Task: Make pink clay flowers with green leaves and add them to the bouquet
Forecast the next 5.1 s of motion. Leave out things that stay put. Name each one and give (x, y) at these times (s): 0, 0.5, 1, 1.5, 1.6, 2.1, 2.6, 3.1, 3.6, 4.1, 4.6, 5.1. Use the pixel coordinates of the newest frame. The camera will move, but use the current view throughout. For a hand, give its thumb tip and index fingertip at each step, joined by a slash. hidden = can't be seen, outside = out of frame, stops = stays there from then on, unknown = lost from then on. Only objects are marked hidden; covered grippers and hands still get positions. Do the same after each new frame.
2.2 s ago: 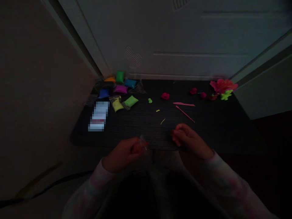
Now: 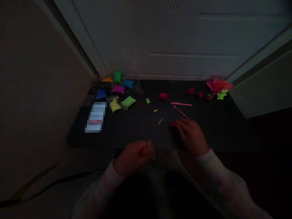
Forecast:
clear bag of orange-brown clay: (147, 150) (148, 145) (143, 142) (149, 139) (150, 139) (152, 140) (150, 139) (150, 138) (149, 140) stops
left hand: (150, 153)/(148, 155) (151, 149)/(152, 147) (147, 144)/(148, 142) (151, 139)/(152, 140) (150, 139)/(152, 140) (150, 139)/(153, 137) (155, 144)/(152, 136) (154, 142)/(150, 134) (152, 144)/(149, 135) (154, 143)/(151, 137) (153, 146)/(149, 138) (153, 146)/(149, 140)
right hand: (178, 127)/(174, 123) (178, 129)/(178, 120) (170, 125)/(168, 122) (162, 149)/(159, 141) (158, 150)/(158, 143) (159, 146)/(159, 150) (163, 140)/(160, 139) (160, 140)/(157, 139) (160, 145)/(151, 144) (161, 142)/(152, 135) (161, 137)/(159, 134) (162, 134)/(160, 137)

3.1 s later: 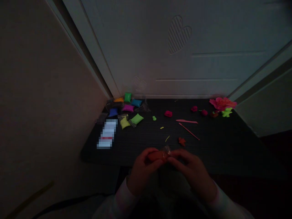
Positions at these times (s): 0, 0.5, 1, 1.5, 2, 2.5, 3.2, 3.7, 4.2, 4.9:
clear bag of orange-brown clay: (158, 156) (158, 158) (158, 159) (159, 159) (158, 160) (157, 160) (157, 158) (159, 170) (160, 171) (132, 107)
left hand: (162, 161)/(158, 152) (160, 162)/(157, 153) (163, 162)/(159, 155) (162, 165)/(157, 156) (162, 165)/(158, 158) (160, 163)/(156, 157) (158, 161)/(155, 154) (159, 165)/(161, 168) (158, 163)/(160, 168) (126, 100)/(126, 100)
right hand: (168, 158)/(165, 157) (168, 164)/(160, 163) (169, 161)/(160, 153) (169, 156)/(167, 152) (170, 153)/(168, 156) (167, 156)/(164, 156) (168, 158)/(165, 161) (164, 166)/(162, 169) (163, 164)/(169, 173) (178, 143)/(177, 138)

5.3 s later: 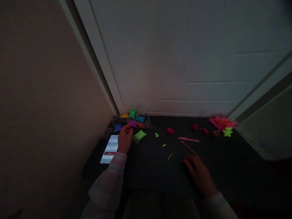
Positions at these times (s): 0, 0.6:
piece of orange-brown clay: (185, 159) (163, 166)
left hand: (130, 127)/(129, 125) (157, 150)/(164, 157)
right hand: (183, 160)/(183, 159) (169, 173)/(166, 164)

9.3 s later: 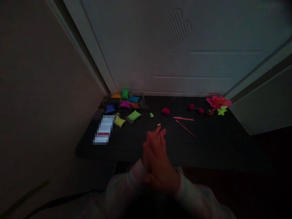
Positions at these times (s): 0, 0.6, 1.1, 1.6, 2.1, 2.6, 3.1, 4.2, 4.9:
piece of orange-brown clay: hidden hidden hidden (164, 151) (174, 143) stops
small yellow clay bit: (159, 125) (159, 125) (159, 125) (159, 125) (159, 125) (159, 125) (160, 124) hidden (149, 121)
right hand: (146, 177)/(144, 141) (153, 159)/(156, 131) (169, 150)/(169, 129) (163, 154)/(164, 149) (173, 146)/(174, 141) stops

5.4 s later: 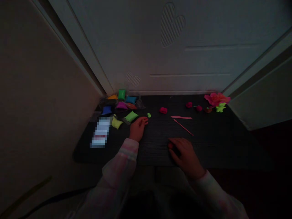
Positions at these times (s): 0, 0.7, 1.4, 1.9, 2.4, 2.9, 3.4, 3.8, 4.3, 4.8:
left hand: (147, 119)/(147, 118) (151, 123)/(151, 119) (146, 122)/(148, 119) (145, 122)/(147, 119) (146, 122)/(147, 118) (146, 122)/(147, 118) (146, 122)/(147, 119) (146, 125)/(147, 118) (169, 149)/(170, 144) (166, 145)/(169, 139)
right hand: (171, 149)/(169, 140) (155, 140)/(155, 129) (157, 144)/(160, 130) (155, 148)/(158, 133) (154, 148)/(159, 133) (154, 146)/(158, 132) (154, 145)/(158, 132) (174, 126)/(173, 117) (180, 118)/(180, 114) (184, 117)/(184, 114)

